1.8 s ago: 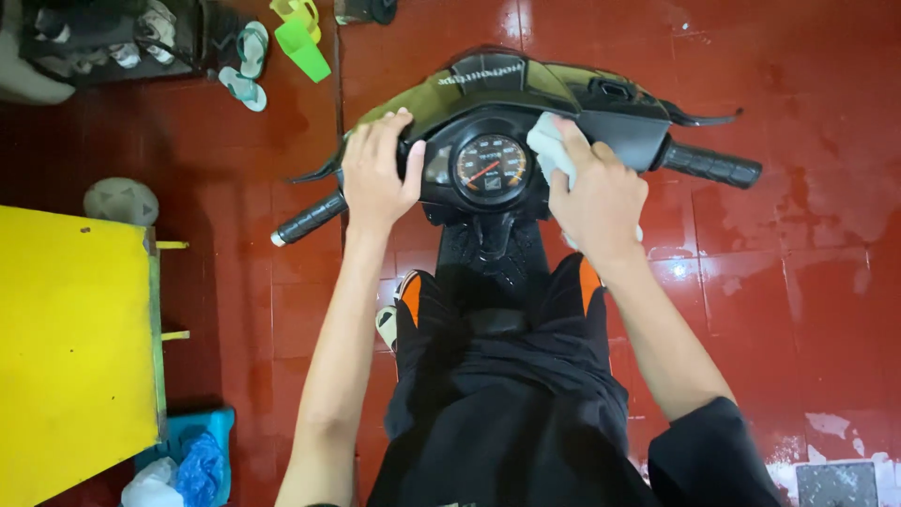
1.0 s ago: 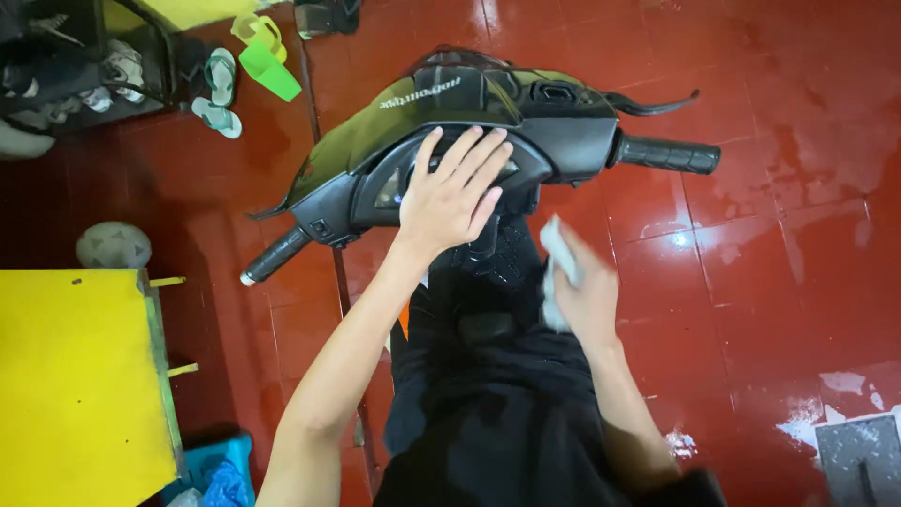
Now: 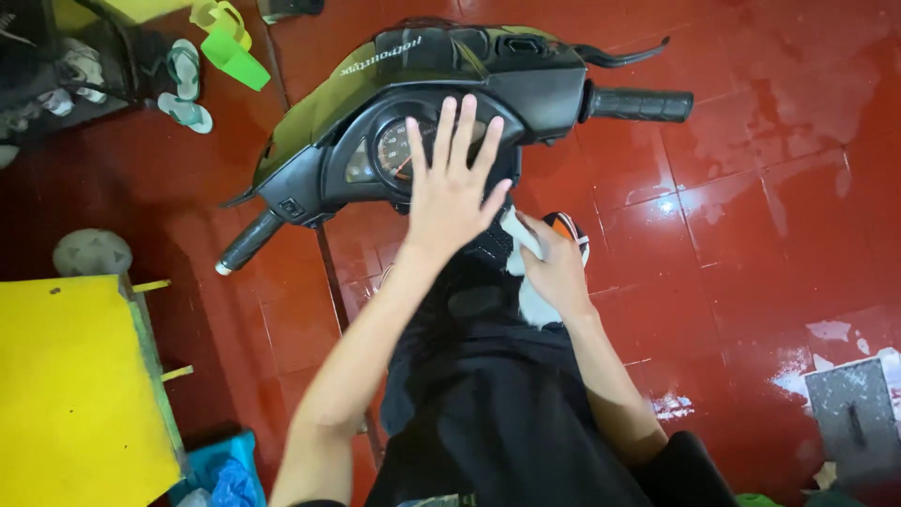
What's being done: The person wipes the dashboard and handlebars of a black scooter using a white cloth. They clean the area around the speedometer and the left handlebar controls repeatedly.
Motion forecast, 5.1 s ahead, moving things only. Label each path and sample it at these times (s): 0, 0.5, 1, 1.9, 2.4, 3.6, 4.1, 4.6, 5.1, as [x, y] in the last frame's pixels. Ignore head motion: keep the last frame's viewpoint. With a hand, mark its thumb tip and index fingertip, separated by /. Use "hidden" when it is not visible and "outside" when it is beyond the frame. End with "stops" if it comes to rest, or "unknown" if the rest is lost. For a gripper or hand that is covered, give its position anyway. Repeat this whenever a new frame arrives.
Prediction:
white cloth: [532, 270] [505, 282] [444, 172] [354, 150] [406, 273] [355, 196] [352, 198] [347, 189] [406, 225]
left hand: [509, 182]/[498, 117] [420, 211]/[410, 170] [419, 194]/[395, 144] [407, 293]/[409, 287] [407, 280]/[422, 273] [327, 205]/[307, 191] [319, 214]/[293, 191] [349, 208]/[313, 187] [404, 239]/[399, 236]
right hand: [527, 252]/[521, 215] [502, 275]/[493, 255] [440, 202]/[422, 162] [349, 181]/[311, 149] [410, 280]/[389, 255] [357, 163]/[347, 147] [361, 185]/[352, 130] [351, 201]/[337, 144] [377, 252]/[361, 223]

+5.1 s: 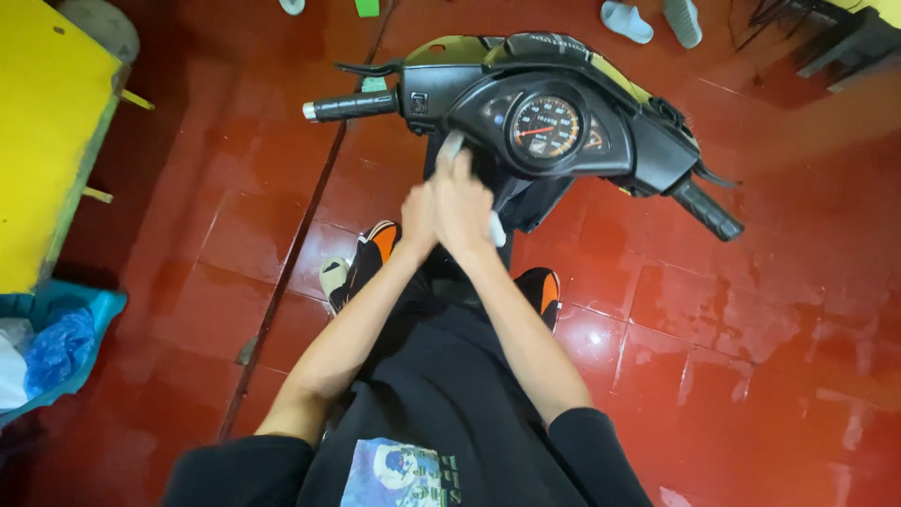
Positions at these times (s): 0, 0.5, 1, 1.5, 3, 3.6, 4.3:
white cloth: [467, 183] [472, 256] [541, 236] [584, 190] [634, 171] [611, 188] [601, 219]
left hand: [451, 195]/[444, 192] [449, 238]/[457, 215] [519, 245]/[531, 200] [527, 36]/[530, 34] [527, 39]/[531, 38] stops
right hand: [443, 184]/[444, 153] [492, 236]/[494, 231] [566, 211]/[580, 206] [601, 165]/[602, 151] [626, 160]/[631, 135] [614, 184]/[637, 146] [587, 206]/[634, 152]

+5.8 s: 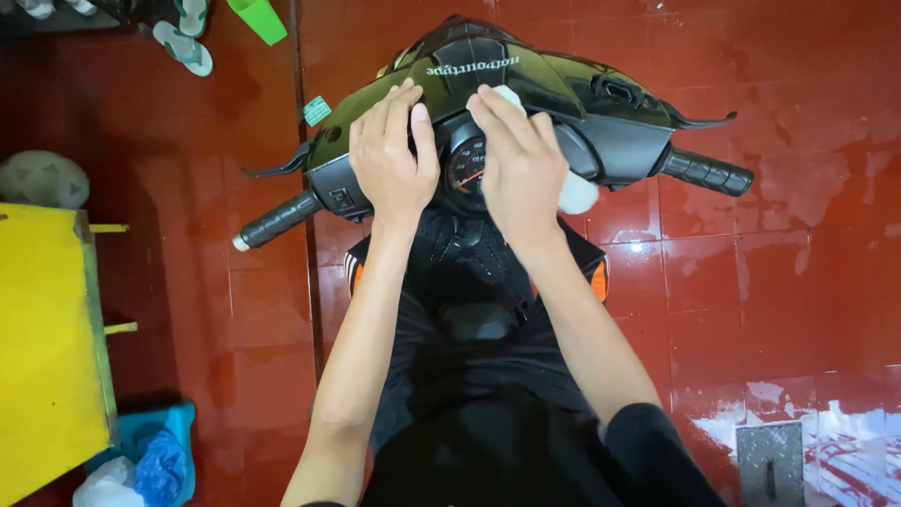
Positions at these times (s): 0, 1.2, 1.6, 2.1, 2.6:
white cloth: [542, 152] [584, 339] [662, 312] [579, 159] [602, 195]
left hand: [422, 110]/[421, 92] [426, 101]/[421, 81] [424, 108]/[419, 91] [415, 82]/[419, 63] [572, 92]/[560, 58]
right hand: [489, 131]/[474, 99] [575, 320]/[580, 273] [674, 281]/[697, 250] [581, 147]/[573, 122] [592, 184]/[584, 156]

